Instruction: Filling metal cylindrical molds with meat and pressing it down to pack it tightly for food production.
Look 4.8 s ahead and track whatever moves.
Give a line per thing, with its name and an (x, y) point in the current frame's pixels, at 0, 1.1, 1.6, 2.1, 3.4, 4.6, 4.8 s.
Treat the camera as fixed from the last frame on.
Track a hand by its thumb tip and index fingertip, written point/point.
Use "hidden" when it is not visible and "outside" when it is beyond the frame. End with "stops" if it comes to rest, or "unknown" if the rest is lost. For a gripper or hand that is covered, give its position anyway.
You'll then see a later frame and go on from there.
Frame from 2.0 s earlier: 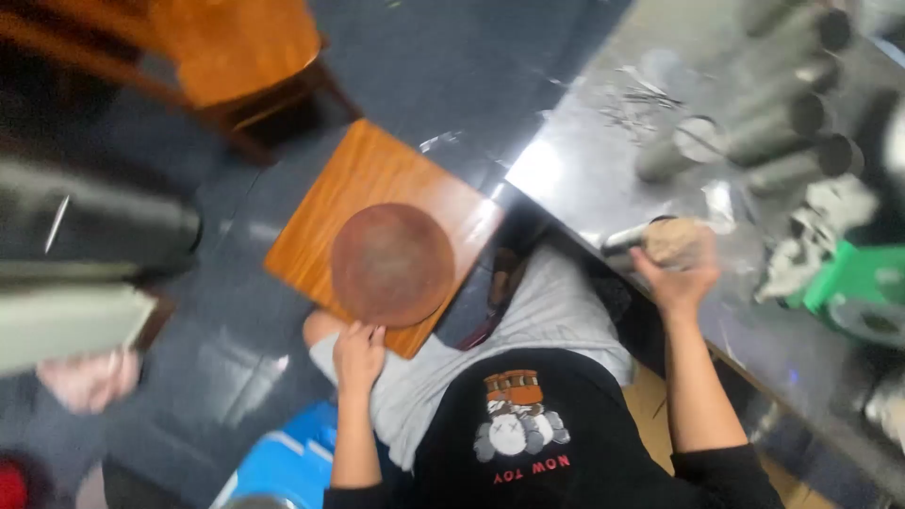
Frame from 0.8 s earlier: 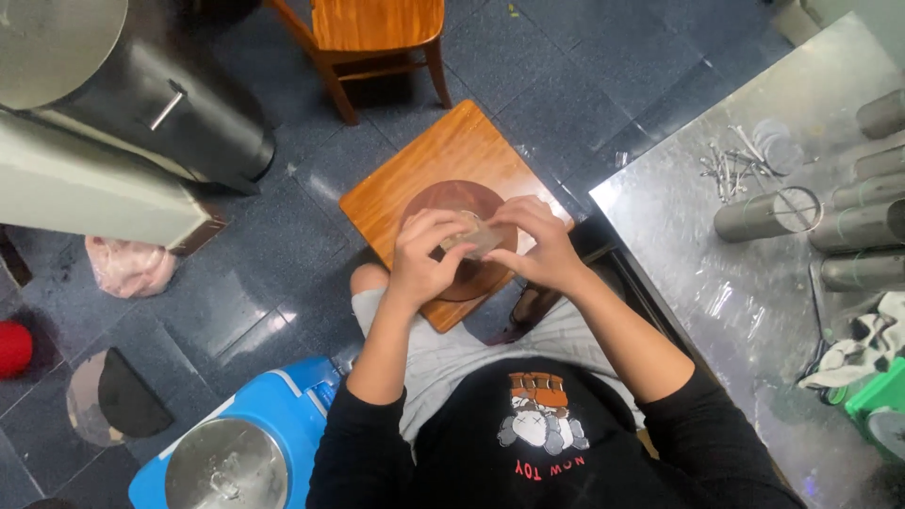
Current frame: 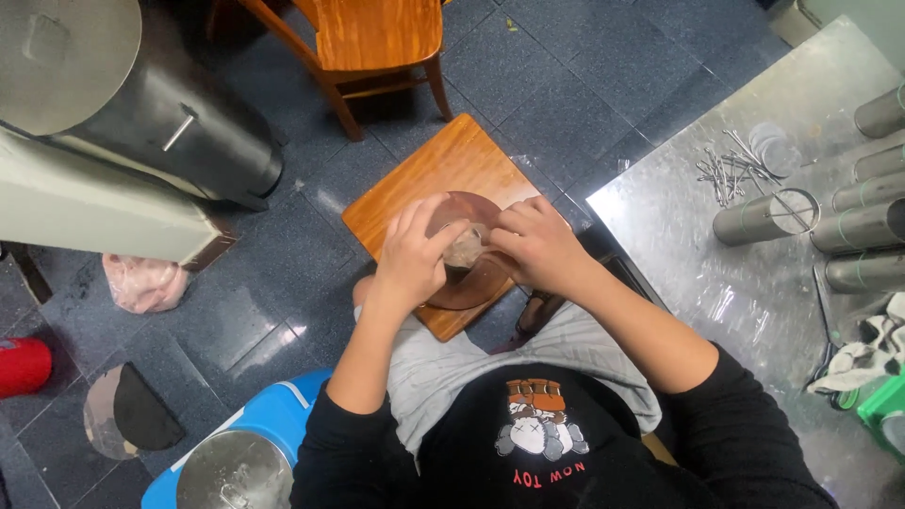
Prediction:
left hand: (439, 241)/(466, 224) (416, 233)/(433, 226) (422, 231)/(424, 222) (439, 248)/(428, 235) (472, 262)/(456, 242) (452, 264)/(363, 241) (494, 281)/(422, 237)
right hand: (484, 252)/(495, 245) (474, 252)/(480, 243) (485, 237)/(494, 242) (476, 229)/(483, 231) (468, 259)/(464, 245) (478, 238)/(477, 234) (475, 250)/(470, 236)

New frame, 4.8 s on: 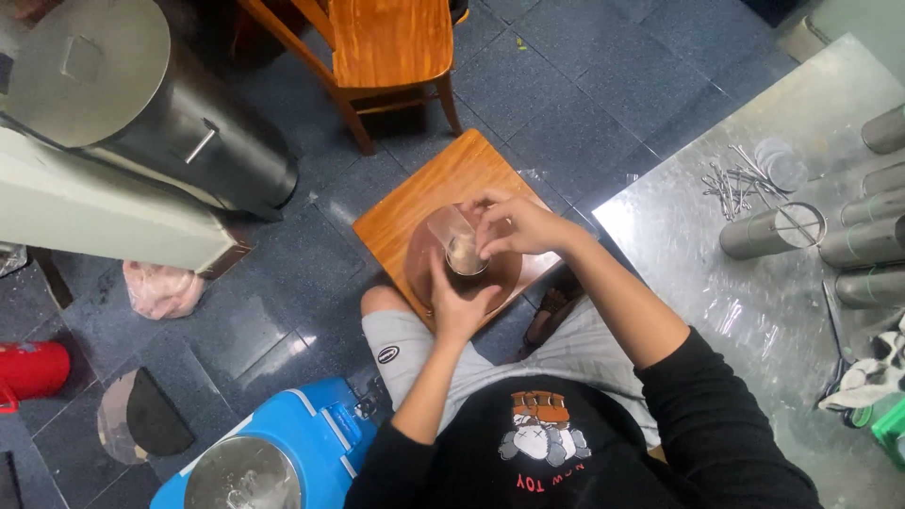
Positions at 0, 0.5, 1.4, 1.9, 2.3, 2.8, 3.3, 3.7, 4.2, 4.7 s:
clear plastic bag of meat paste: (458, 243) (467, 245) (471, 243) (460, 250) (460, 250) (451, 242) (464, 253) (464, 261) (461, 253) (470, 261)
left hand: (500, 290)/(430, 246) (493, 273)/(460, 231) (463, 241)/(464, 250) (503, 291)/(435, 247) (476, 288)/(469, 225) (487, 261)/(463, 231) (489, 286)/(469, 220) (493, 292)/(478, 231) (479, 280)/(465, 229) (470, 263)/(473, 259)
right hand: (481, 258)/(476, 245) (472, 257)/(473, 243) (461, 276)/(458, 230) (454, 248)/(454, 249) (460, 250)/(456, 253) (449, 238)/(447, 241) (460, 250)/(458, 254) (458, 256)/(459, 258) (456, 254)/(461, 253) (472, 284)/(467, 243)

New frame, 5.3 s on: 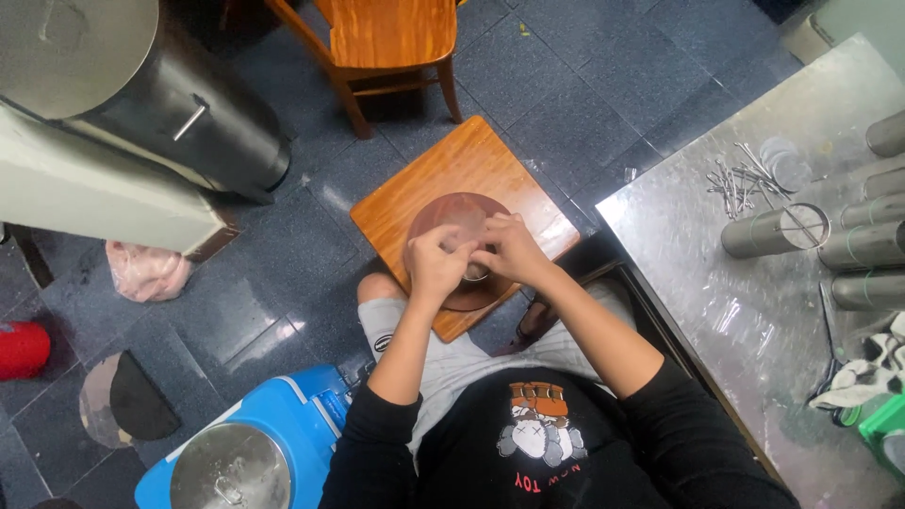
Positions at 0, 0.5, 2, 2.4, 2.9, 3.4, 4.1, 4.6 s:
left hand: (477, 244)/(460, 231) (462, 236)/(448, 219) (467, 249)/(453, 221) (492, 273)/(463, 233) (496, 275)/(471, 230) (491, 275)/(463, 233) (477, 249)/(482, 243) (473, 245)/(461, 253)
right hand: (463, 260)/(479, 255) (462, 268)/(485, 260) (470, 255)/(477, 263) (462, 253)/(464, 252) (479, 272)/(477, 260) (465, 255)/(474, 258) (478, 249)/(475, 252) (471, 262)/(476, 245)

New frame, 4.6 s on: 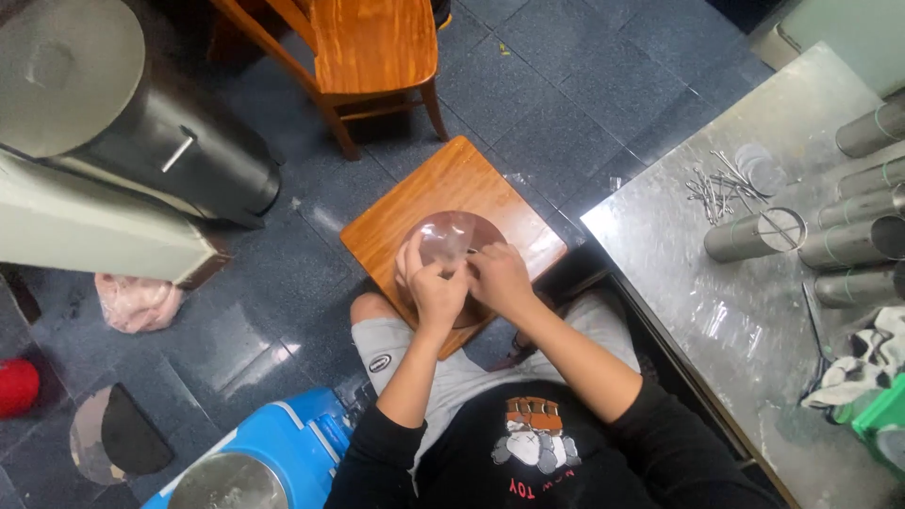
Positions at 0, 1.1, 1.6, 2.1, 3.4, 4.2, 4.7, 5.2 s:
clear plastic bag of meat paste: (451, 252) (458, 261) (457, 271) (461, 274) (461, 274) (453, 261) (445, 284) (438, 294)
left hand: (465, 264)/(454, 272) (476, 288)/(476, 284) (469, 271)/(448, 254) (475, 294)/(453, 247) (461, 271)/(463, 274) (465, 266)/(453, 279) (458, 268)/(458, 284) (495, 263)/(474, 244)
right hand: (464, 280)/(468, 262) (464, 280)/(471, 279) (468, 270)/(471, 280) (471, 265)/(476, 278) (464, 273)/(466, 275) (457, 279)/(463, 276) (460, 272)/(460, 280) (459, 279)/(464, 287)

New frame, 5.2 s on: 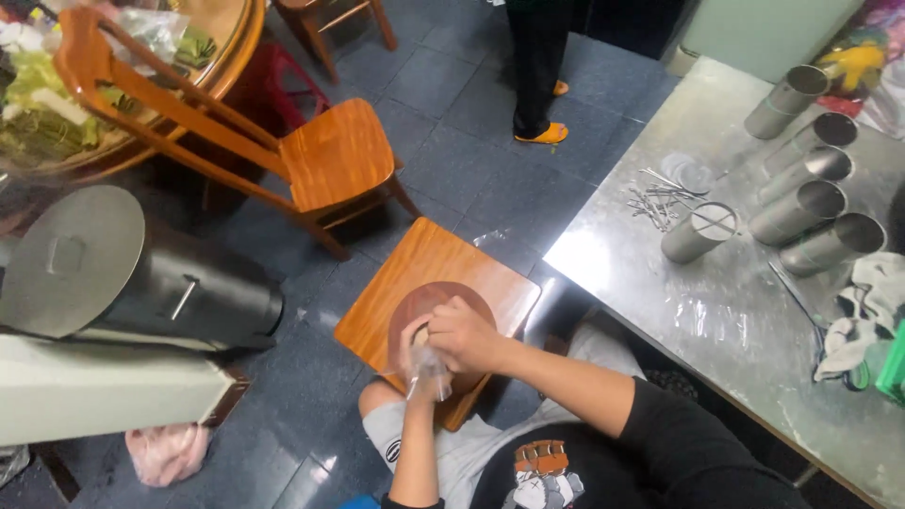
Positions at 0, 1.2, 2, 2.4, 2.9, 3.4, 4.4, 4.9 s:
clear plastic bag of meat paste: (427, 362) (431, 341) stops
left hand: (462, 319)/(443, 307) (261, 321)/(231, 295) (213, 261)/(220, 257) (213, 262)/(216, 266) (364, 316)/(366, 318) (388, 351)/(378, 347) (492, 334)/(489, 333) (510, 330)/(512, 330)
right hand: (435, 343)/(441, 348) (430, 330)/(425, 313) (319, 440)/(303, 415) outside (419, 384)/(408, 378) (492, 302)/(497, 295) (482, 331)/(508, 330) (491, 331)/(517, 331)

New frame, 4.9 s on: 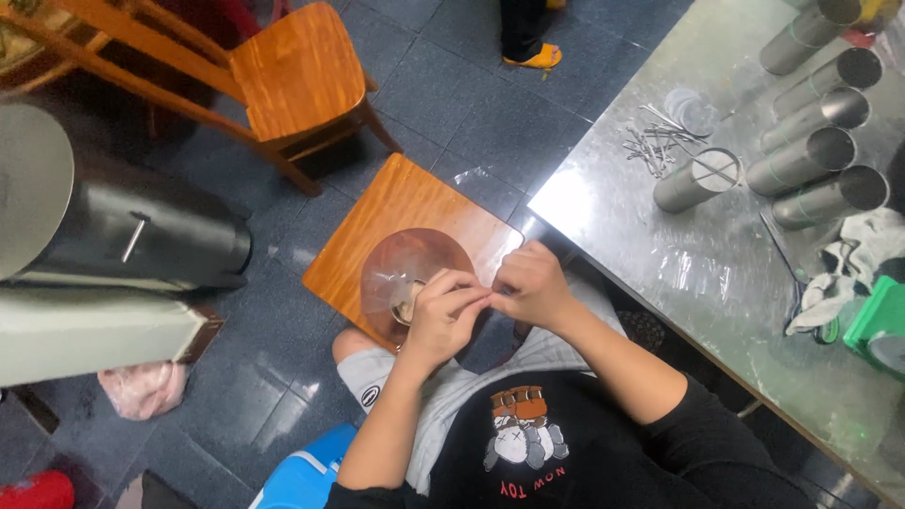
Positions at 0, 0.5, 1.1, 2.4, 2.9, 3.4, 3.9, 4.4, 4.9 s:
metal cylindrical mold with meat: (407, 301) (407, 301) (407, 301) (429, 300) (418, 305) (417, 307) (424, 304) (419, 304) (415, 306)
clear plastic bag of meat paste: (399, 291) (399, 291) (399, 291) (399, 291) (413, 293) (410, 291) (420, 287) (416, 288) (412, 286)
left hand: (491, 295)/(494, 295) (512, 282)/(512, 283) (508, 287)/(484, 253) (386, 336)/(383, 322) (391, 322)/(381, 302) (419, 302)/(416, 296) (427, 299)/(416, 300) (412, 301)/(412, 302) (402, 297)/(408, 305)
right hand: (471, 294)/(499, 292) (516, 304)/(533, 301) (565, 358)/(572, 353) (446, 324)/(422, 269) (421, 326)/(416, 285) (402, 317)/(390, 279) (415, 320)/(401, 250) (416, 243)/(410, 242) (422, 311)/(436, 298)

